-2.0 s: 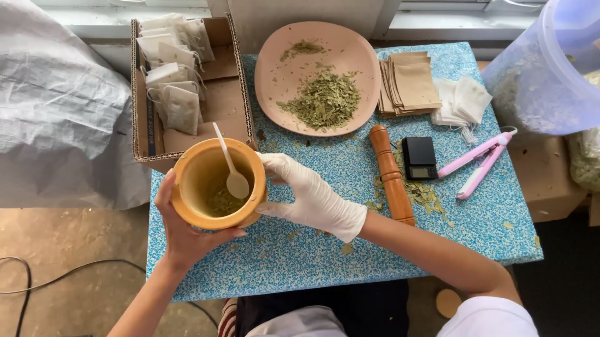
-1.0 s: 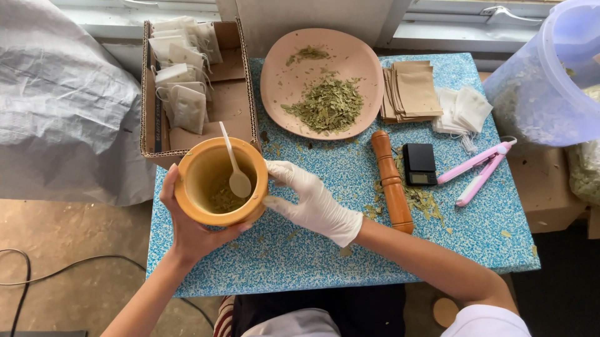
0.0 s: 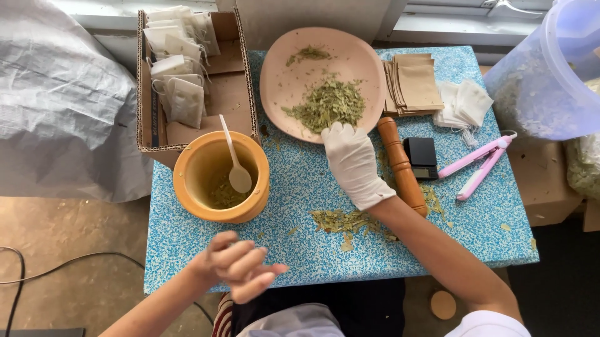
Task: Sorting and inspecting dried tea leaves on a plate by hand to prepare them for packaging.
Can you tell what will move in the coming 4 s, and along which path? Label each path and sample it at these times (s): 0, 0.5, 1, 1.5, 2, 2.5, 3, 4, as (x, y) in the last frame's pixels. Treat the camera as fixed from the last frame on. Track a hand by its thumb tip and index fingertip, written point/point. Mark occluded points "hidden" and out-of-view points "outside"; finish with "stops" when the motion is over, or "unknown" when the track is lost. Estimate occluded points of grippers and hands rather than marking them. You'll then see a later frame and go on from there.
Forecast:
pink plate: (322, 85) (327, 120) (340, 124) stops
wooden pestle: (401, 167) (401, 167) (401, 153) (392, 146) (285, 130) (202, 159) (196, 138) (218, 140)
left hand: (287, 266)/(265, 276) (328, 231)/(337, 197) (338, 207)/(336, 166) (346, 200)/(345, 154) (288, 208)/(253, 140) (210, 165)/(181, 143) (216, 151)/(166, 129) (336, 190)/(324, 161)
right hand: (338, 132)/(336, 140) (339, 187)/(339, 190) (388, 184)/(413, 161) (385, 178)/(387, 147) (269, 205)/(270, 145) (207, 173)/(187, 129) (219, 171)/(207, 113) (369, 136)/(346, 127)

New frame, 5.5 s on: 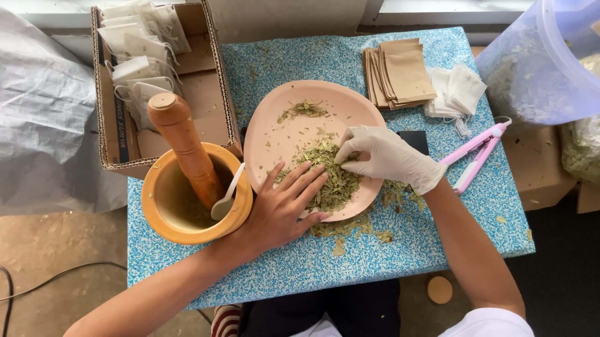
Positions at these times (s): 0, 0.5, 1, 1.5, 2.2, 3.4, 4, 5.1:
left hand: (329, 216)/(328, 176) (332, 217)/(330, 178) (333, 215)/(330, 177) (332, 216)/(330, 178) (320, 200)/(322, 172) (320, 192)/(315, 166) stops
right hand: (342, 168)/(337, 163) (336, 153)/(338, 149) (317, 112)/(322, 106) (323, 118)/(314, 117) (329, 140)/(317, 142) (323, 152)/(327, 149) (312, 95)/(311, 88) (324, 179)/(322, 163)

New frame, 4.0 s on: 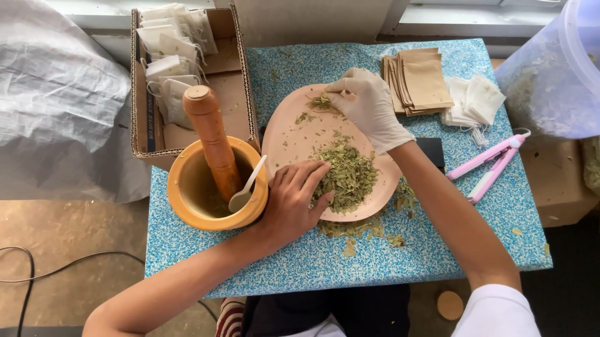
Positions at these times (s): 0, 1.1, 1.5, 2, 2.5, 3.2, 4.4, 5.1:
left hand: (333, 192)/(330, 166) (331, 191)/(326, 166) (329, 191)/(327, 167) (331, 191)/(327, 168) (330, 192)/(326, 168) (320, 186)/(320, 153) (327, 186)/(324, 159) (325, 182)/(322, 186)
right hand: (330, 97)/(329, 90) (339, 179)/(336, 163) (347, 158)/(341, 150) (366, 161)/(361, 150) (345, 186)/(338, 163) (330, 175)/(329, 165) (337, 180)/(339, 175) (329, 182)/(332, 178)

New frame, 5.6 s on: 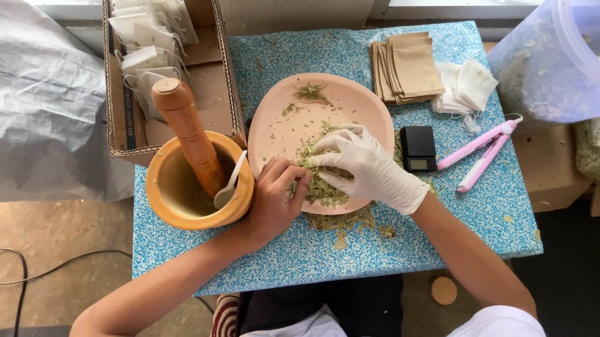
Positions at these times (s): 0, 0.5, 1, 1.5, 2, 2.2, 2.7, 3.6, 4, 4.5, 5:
left hand: (308, 173)/(307, 180) (308, 172)/(308, 178) (311, 179)/(308, 177) (307, 175)/(313, 168) (310, 177)/(316, 158) (311, 177)/(317, 158) (311, 178)/(318, 159) (314, 180)/(316, 158) (316, 181)/(316, 162) (315, 181)/(315, 156) (314, 182)/(318, 156)
right hand: (319, 169)/(312, 163) (325, 144)/(327, 144) (322, 83)/(326, 79) (328, 160)/(329, 139) (335, 159)/(321, 145) (356, 142)/(338, 134) (341, 156)/(338, 153) (322, 93)/(321, 83) (324, 86)/(323, 80) (329, 180)/(324, 140) (336, 151)/(325, 138)

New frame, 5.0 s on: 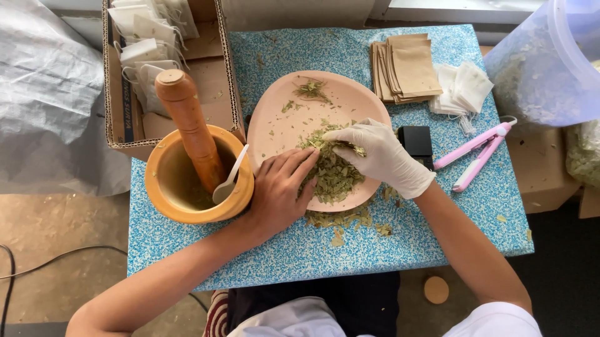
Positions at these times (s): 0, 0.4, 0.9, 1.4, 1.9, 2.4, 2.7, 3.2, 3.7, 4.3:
left hand: (313, 179)/(319, 154) (314, 178)/(317, 153) (315, 180)/(317, 153) (315, 178)/(317, 154) (315, 179)/(318, 154) (316, 178)/(317, 161) (313, 173)/(309, 174) stops
right hand: (336, 149)/(326, 136) (352, 160)/(346, 144) (349, 166)/(350, 160) (355, 158)/(350, 153) (356, 167)/(353, 158) (325, 166)/(326, 164) (314, 173)/(316, 170) (317, 171)/(317, 158) (326, 118)/(330, 121) (327, 96)/(334, 96)

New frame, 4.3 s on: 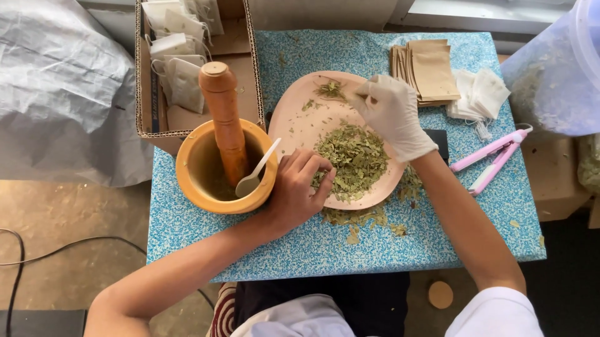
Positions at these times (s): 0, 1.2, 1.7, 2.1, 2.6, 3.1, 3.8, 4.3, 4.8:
left hand: (333, 170)/(329, 173) (324, 166)/(329, 140) (318, 165)/(323, 139) (317, 163)/(321, 137) (318, 161)/(322, 139) (322, 161)/(321, 166) (318, 160)/(318, 171) (328, 165)/(323, 164) (332, 168)/(325, 163)
right hand: (348, 97)/(355, 97) (347, 154)/(339, 145) (324, 146)/(330, 140) (322, 147)/(326, 137) (320, 143)/(326, 138) (327, 160)/(330, 160) (325, 161)/(326, 159) (336, 130)/(337, 128) (336, 82)/(339, 76)

